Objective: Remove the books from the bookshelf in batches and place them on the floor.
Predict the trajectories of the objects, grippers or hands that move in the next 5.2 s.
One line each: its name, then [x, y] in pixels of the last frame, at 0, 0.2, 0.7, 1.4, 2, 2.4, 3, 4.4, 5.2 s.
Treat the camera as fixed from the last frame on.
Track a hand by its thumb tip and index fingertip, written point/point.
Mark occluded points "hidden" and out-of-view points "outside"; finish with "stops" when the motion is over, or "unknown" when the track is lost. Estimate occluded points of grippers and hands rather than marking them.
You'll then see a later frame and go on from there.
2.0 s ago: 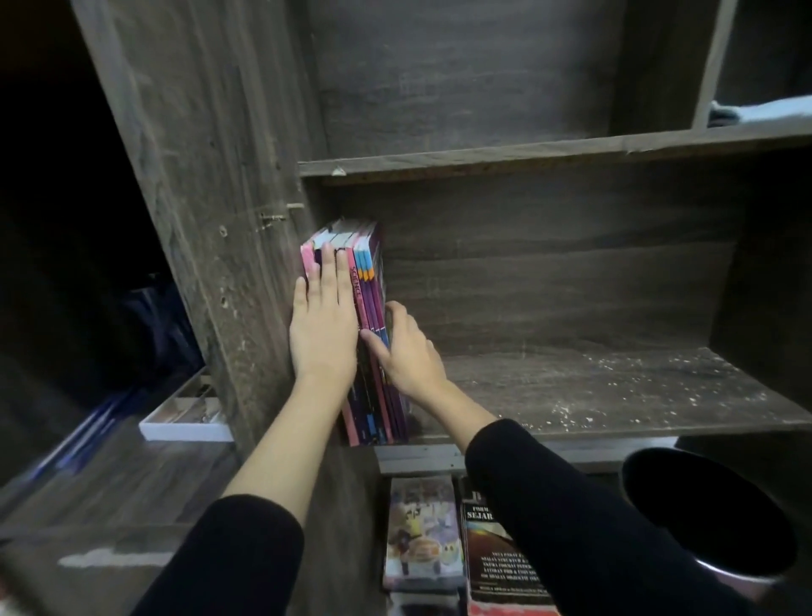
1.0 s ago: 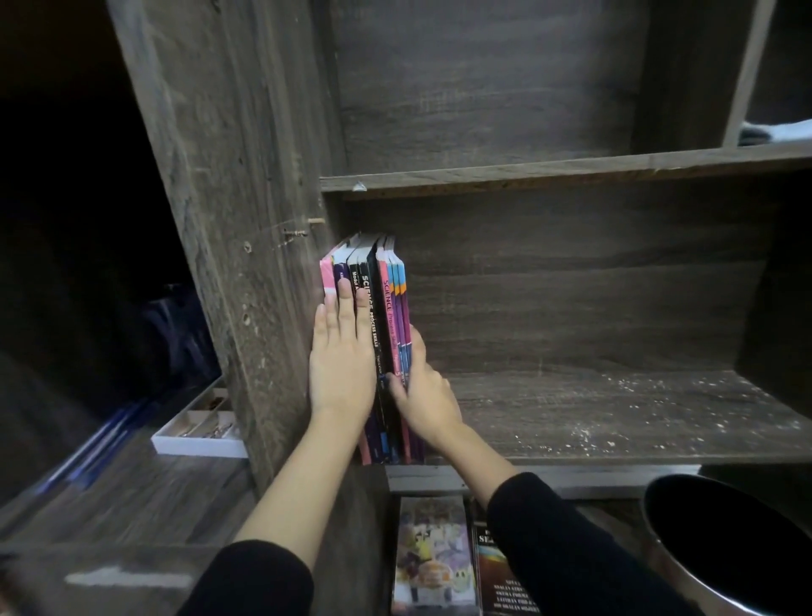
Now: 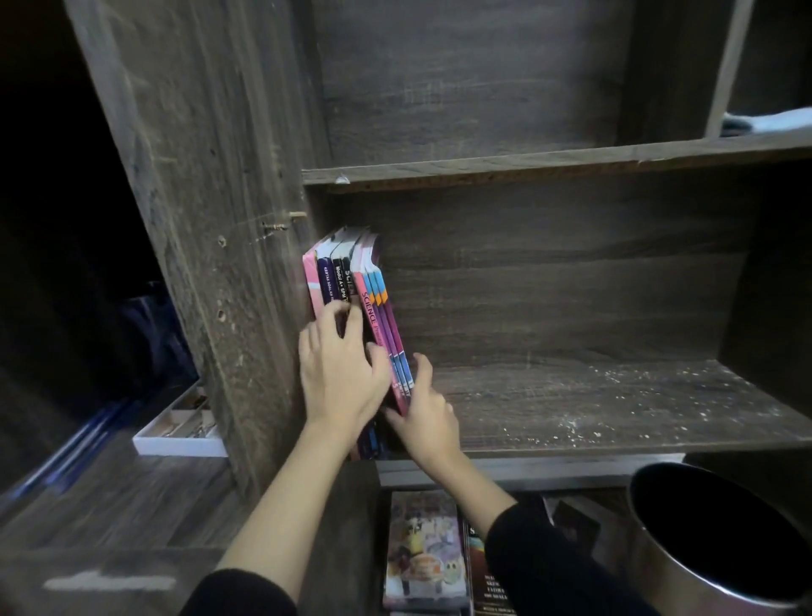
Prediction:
bunch of purple and pink notebooks: [391, 343] [389, 338] [387, 356] [417, 404] outside outside outside outside outside
bunch of books with Science cover: [343, 324] [343, 324] [343, 324] [343, 324] [343, 324] [343, 324] [343, 324] [338, 351] [362, 332]
left hand: [371, 340]/[354, 306] [410, 337]/[360, 312] [395, 370]/[359, 341] [410, 494]/[393, 461] outside outside outside [368, 424]/[333, 370] [399, 348]/[337, 339]
right hand: [388, 406]/[416, 350] [399, 412]/[411, 369] [404, 468]/[407, 400] [483, 348]/[478, 362] [510, 566]/[503, 558] [455, 596]/[457, 597] outside/[453, 590] [327, 293]/[357, 243] [336, 297]/[361, 245]

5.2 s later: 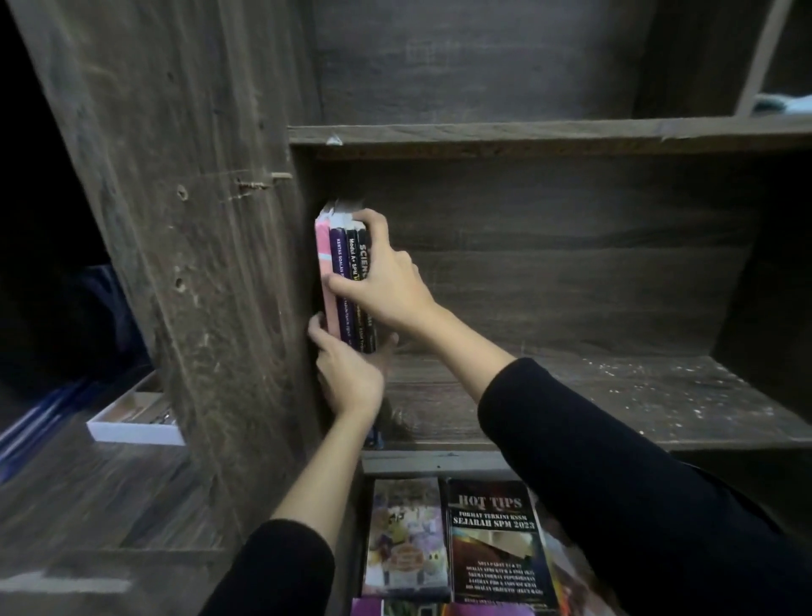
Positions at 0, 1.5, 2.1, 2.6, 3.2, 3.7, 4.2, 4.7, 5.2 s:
bunch of books with Science cover: [353, 311] [409, 349] [612, 431] outside outside outside outside outside outside
left hand: [391, 332]/[324, 320] [410, 447]/[353, 400] [590, 547]/[563, 478] outside outside outside outside outside [697, 468]/[688, 458]
right hand: [323, 272]/[354, 217] [461, 312]/[440, 311] [775, 446]/[722, 405] outside outside outside outside outside [803, 402]/[784, 396]

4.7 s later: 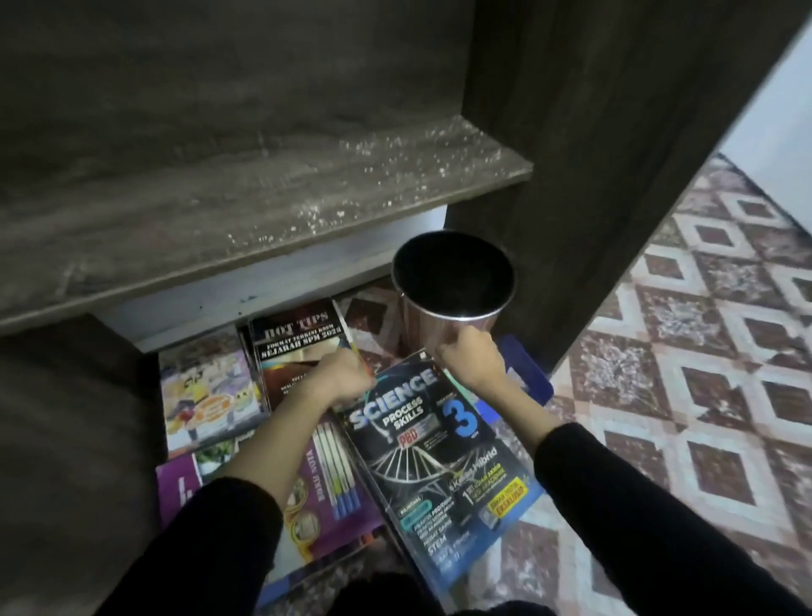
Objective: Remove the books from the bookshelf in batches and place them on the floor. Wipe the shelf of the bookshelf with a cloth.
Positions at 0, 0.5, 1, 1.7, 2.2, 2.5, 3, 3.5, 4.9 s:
light blue cloth: outside outside outside outside outside [498, 93] [474, 236] [454, 261] [498, 285]
metal waste bin: [452, 290] [452, 290] [452, 290] [452, 290] [452, 290] [452, 290] [452, 290] [452, 290] [450, 266]
left hand: [373, 382]/[367, 391] [425, 216]/[421, 210] outside outside outside outside [469, 206]/[471, 225] [458, 250]/[464, 250] [476, 308]/[471, 291]
right hand: [444, 342]/[448, 341] [500, 113]/[487, 112] outside outside outside outside [519, 192]/[506, 183] [490, 238]/[484, 206] [501, 274]/[514, 266]

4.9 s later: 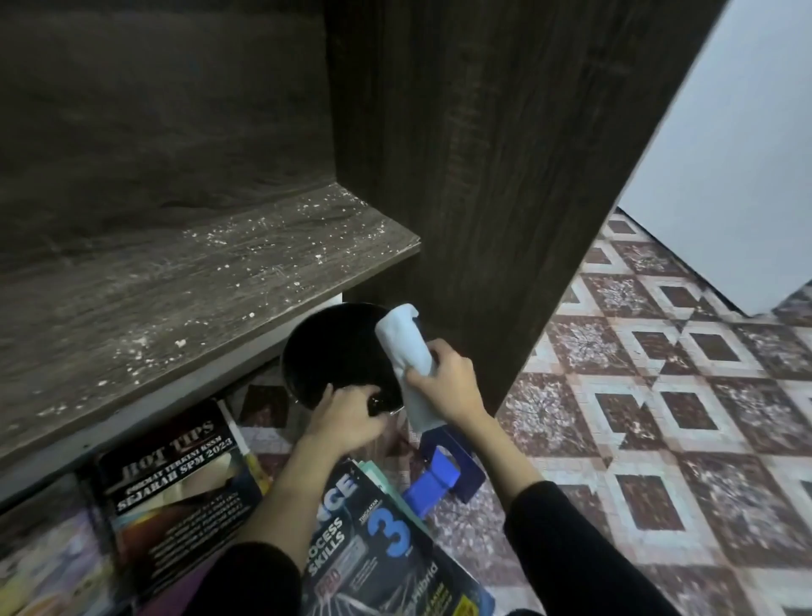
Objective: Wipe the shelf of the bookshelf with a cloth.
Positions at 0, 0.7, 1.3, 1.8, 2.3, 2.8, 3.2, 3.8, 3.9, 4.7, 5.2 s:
light blue cloth: [409, 359] [392, 344] [394, 205] [377, 220] [341, 251] [377, 234] [329, 257] [371, 211] [369, 209] [383, 193] [343, 193]
metal waste bin: [345, 368] [334, 367] [341, 357] [336, 348] [331, 361] [324, 361] [308, 370] [307, 368] stops
left hand: [385, 406]/[378, 382] [362, 406]/[367, 395] [351, 408]/[370, 388] [366, 372]/[367, 357] [360, 388]/[365, 377] [346, 403]/[357, 385] [341, 410]/[349, 388] [335, 401]/[342, 388] [341, 401]/[342, 388] [335, 397]/[345, 388] [334, 399]/[345, 381]
right hand: [405, 368]/[419, 352] [407, 392]/[406, 348] [416, 229]/[404, 192] [399, 232]/[390, 217] [369, 272]/[346, 246] [396, 251]/[380, 233] [352, 286]/[328, 256] [380, 233]/[378, 217] [375, 232]/[371, 218] [375, 225]/[368, 189] [340, 209]/[336, 195]

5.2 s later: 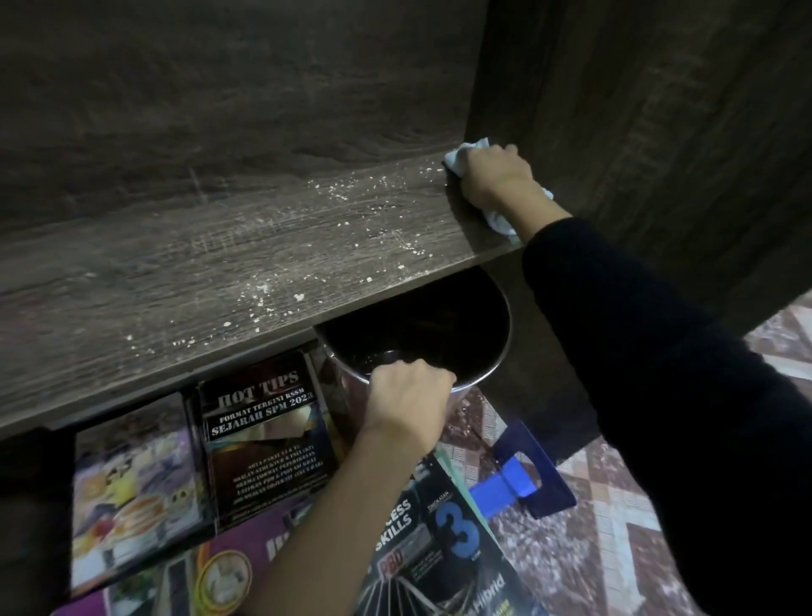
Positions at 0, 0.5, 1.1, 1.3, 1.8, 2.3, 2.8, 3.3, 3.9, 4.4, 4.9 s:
light blue cloth: [472, 159] [416, 149] [499, 152] [507, 152] [531, 167] [568, 200] [548, 168] [530, 242] [577, 226] [494, 232] [505, 187]
metal waste bin: [415, 340] [419, 340] [428, 339] [437, 339] [446, 333] [469, 324] [474, 321] [480, 324] [481, 318] [480, 329] [456, 332]
left hand: [434, 384]/[445, 367] [439, 382]/[448, 370] [436, 389]/[452, 371] [446, 390]/[455, 381] [461, 379]/[467, 377] [484, 368]/[494, 359] [496, 365]/[501, 360] [505, 361]/[515, 348] [503, 375]/[509, 367] [499, 373]/[509, 362] [482, 377]/[484, 376]
right hand: [466, 176]/[462, 161] [423, 162]/[403, 145] [450, 166]/[446, 145] [456, 167]/[458, 148] [469, 177]/[476, 166] [499, 196]/[496, 184] [485, 180]/[474, 168] [499, 200]/[500, 189] [513, 176]/[523, 177] [517, 249]/[481, 211] [520, 204]/[508, 182]

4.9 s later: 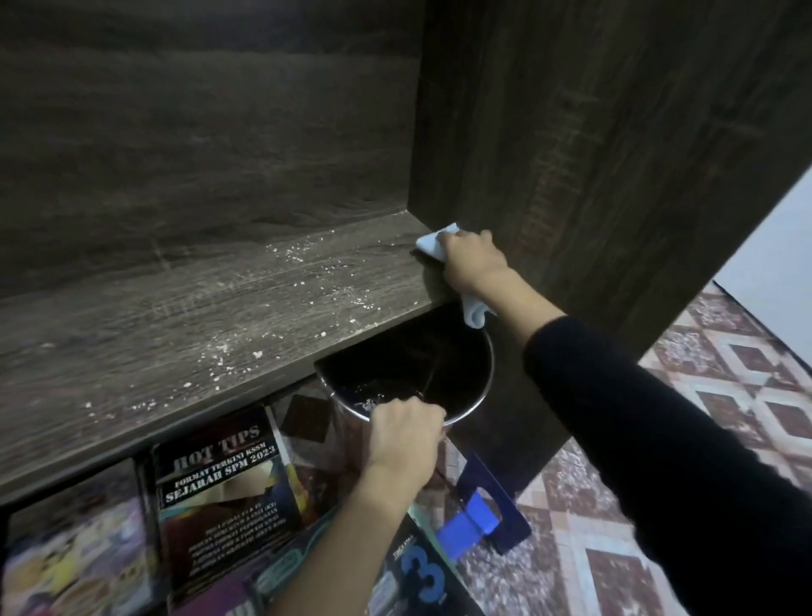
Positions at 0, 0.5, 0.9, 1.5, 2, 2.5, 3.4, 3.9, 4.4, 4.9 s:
light blue cloth: [441, 245] [403, 223] [391, 218] [377, 264] [360, 315] [406, 257] [337, 327] [399, 243] [378, 234] [324, 239]
metal waste bin: [406, 375] [399, 379] [388, 378] [378, 375] [356, 403] [342, 408] [297, 423] [301, 411] [295, 407] [303, 409]
left hand: [431, 415]/[434, 414] [407, 419]/[422, 411] [394, 425]/[407, 412] [388, 406]/[404, 400] [387, 440]/[391, 423] [367, 453]/[378, 429] [329, 447]/[344, 419] [314, 446]/[329, 428] [309, 435]/[320, 428] [319, 434]/[335, 418]
right hand: [455, 259]/[445, 240] [406, 235]/[413, 214] [387, 215]/[400, 207] [390, 265]/[375, 256] [379, 321]/[344, 293] [418, 279]/[416, 242] [340, 315]/[306, 299] [387, 250]/[396, 235] [363, 231]/[363, 230] [313, 237]/[312, 239]

